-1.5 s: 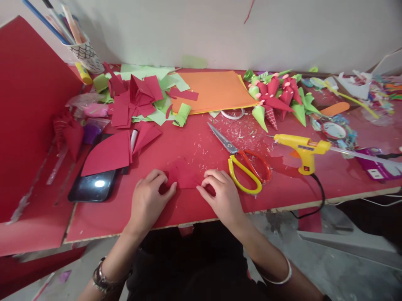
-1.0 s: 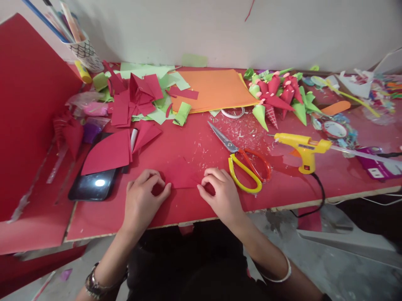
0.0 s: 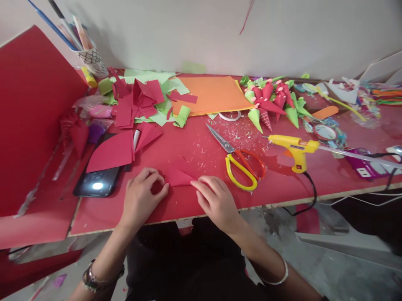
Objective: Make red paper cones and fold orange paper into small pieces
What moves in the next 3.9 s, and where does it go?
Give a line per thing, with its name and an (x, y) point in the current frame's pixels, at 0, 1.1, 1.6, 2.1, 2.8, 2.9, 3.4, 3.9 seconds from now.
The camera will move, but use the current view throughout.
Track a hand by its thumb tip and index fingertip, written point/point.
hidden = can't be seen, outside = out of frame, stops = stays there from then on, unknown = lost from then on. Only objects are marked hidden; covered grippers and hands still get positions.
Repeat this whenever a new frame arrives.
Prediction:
left hand: (166, 183)/(161, 185) (171, 184)/(163, 189) (169, 184)/(166, 179) (173, 197)/(197, 189) (148, 195)/(172, 190) (149, 196)/(172, 190) (149, 197)/(168, 191) (143, 198)/(166, 191)
right hand: (203, 191)/(194, 181) (202, 188)/(201, 191) (204, 187)/(204, 190) (205, 188)/(203, 188) (212, 189)/(203, 188) (208, 192)/(198, 187) (197, 205)/(193, 189) (217, 192)/(206, 185)

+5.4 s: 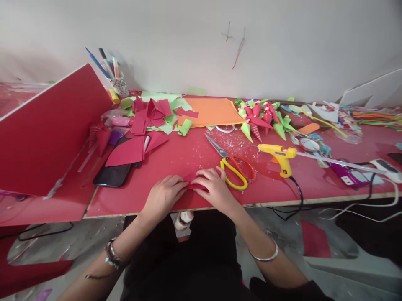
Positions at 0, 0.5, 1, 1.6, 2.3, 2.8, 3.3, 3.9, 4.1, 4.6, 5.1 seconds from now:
red paper folded into a cone: (190, 180) (186, 178) (185, 178) (182, 178) (186, 181) (186, 179) (185, 178) (190, 179) (191, 176) (191, 178) (187, 178)
left hand: (184, 188)/(186, 186) (178, 187)/(175, 189) (177, 184)/(171, 189) (170, 185)/(173, 181) (180, 188)/(181, 188) (178, 185)/(173, 189) (175, 183)/(169, 189) (173, 186)/(191, 184) (174, 188)/(192, 185) (166, 190)/(185, 185) (167, 194)/(181, 187)
right hand: (194, 188)/(193, 186) (193, 182)/(195, 183) (192, 179)/(195, 180) (192, 179)/(194, 180) (193, 185)/(190, 184) (191, 180)/(196, 183) (191, 178)/(195, 178) stops

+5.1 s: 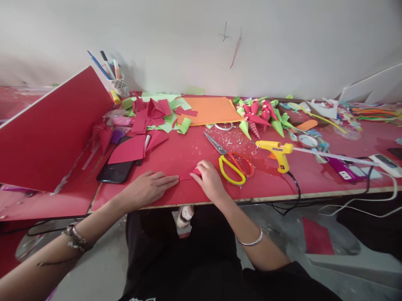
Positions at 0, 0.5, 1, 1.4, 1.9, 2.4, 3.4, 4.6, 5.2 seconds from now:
red paper folded into a cone: (187, 174) (189, 174) (189, 173) (192, 171) (189, 174) (191, 172) (193, 174) (195, 179) (192, 178)
left hand: (167, 189)/(181, 182) (182, 201)/(189, 179) (169, 201)/(177, 180) (169, 200)/(177, 181) (167, 200)/(177, 180) (169, 192)/(176, 182) (181, 199)/(194, 184) (186, 187)/(196, 175) (184, 185)/(189, 170)
right hand: (192, 173)/(195, 174) (192, 172)/(195, 173) (201, 169)/(199, 164) (178, 202)/(180, 178) (196, 197)/(200, 172) (203, 180)/(200, 167) (204, 179)/(199, 183) (289, 159)/(296, 154) (256, 157)/(268, 156)

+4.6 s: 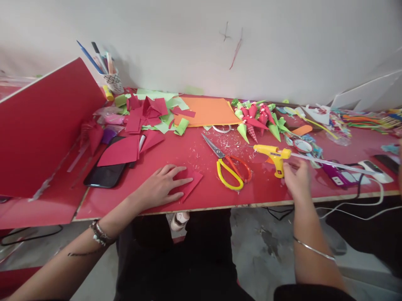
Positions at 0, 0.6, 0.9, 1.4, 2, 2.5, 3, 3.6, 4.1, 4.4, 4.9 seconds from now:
yellow hot glue gun: (276, 156) (273, 151) (217, 168) (207, 176) (210, 174) (214, 165) (219, 159) (211, 170) (207, 178) (213, 168) (225, 156)
left hand: (182, 192)/(192, 180) (180, 190)/(185, 175) (177, 183)/(185, 176) stops
right hand: (285, 164)/(292, 160) (254, 162)/(266, 162) (215, 179)/(223, 171) (213, 182)/(215, 177) (217, 179)/(217, 175) (223, 170)/(223, 166) (226, 165)/(228, 161) (222, 175)/(222, 172) (220, 182)/(219, 179) (224, 174)/(224, 170) (231, 163)/(235, 159)

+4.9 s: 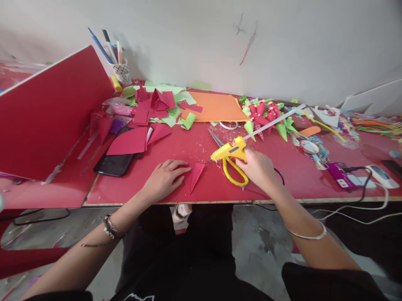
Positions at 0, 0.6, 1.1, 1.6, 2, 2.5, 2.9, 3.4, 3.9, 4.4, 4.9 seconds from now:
yellow hot glue gun: (232, 151) (281, 149) stops
left hand: (182, 176)/(191, 170) (182, 176)/(186, 169) (191, 190)/(193, 174) (191, 190)/(188, 178) (189, 185)/(185, 178) (187, 185)/(184, 178) (185, 183)/(184, 179) (179, 188)/(184, 179) (170, 189)/(175, 182) (174, 178)/(188, 174) (178, 179)/(189, 175)
right hand: (237, 159)/(241, 155) (277, 156)/(280, 153) (279, 169)/(287, 163) (204, 185)/(196, 166) (197, 178)/(192, 159) (189, 181)/(190, 158) (188, 181)/(189, 158) (189, 181)/(189, 158) (190, 181)/(189, 159) (201, 171)/(191, 158) (212, 174)/(196, 171)

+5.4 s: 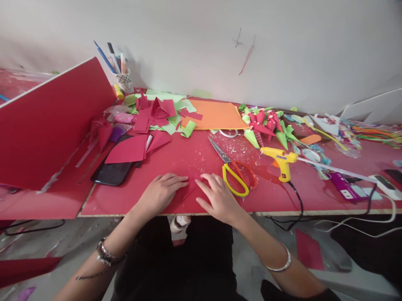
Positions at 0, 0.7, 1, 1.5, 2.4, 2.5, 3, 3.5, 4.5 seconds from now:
red paper folded into a cone: (192, 181) (193, 182) (193, 182) (193, 181) (191, 178) (190, 175) (183, 165) (187, 156) (191, 86)
scissors with yellow and red handles: (228, 162) (228, 162) (228, 162) (228, 162) (228, 162) (228, 162) (228, 162) (227, 161) (226, 138)
left hand: (177, 188)/(188, 184) (176, 188)/(188, 184) (176, 189)/(188, 184) (176, 188)/(188, 184) (195, 193)/(186, 170) (195, 188)/(185, 165) (179, 167)/(179, 169) (187, 159)/(180, 168) (191, 86)/(182, 63)
right hand: (198, 199)/(194, 182) (188, 222)/(179, 205) (188, 219)/(179, 205) (192, 214)/(180, 204) (206, 199)/(199, 188) (211, 197)/(205, 187) (239, 192)/(235, 182) (235, 174)/(235, 168) (219, 148)/(214, 150)

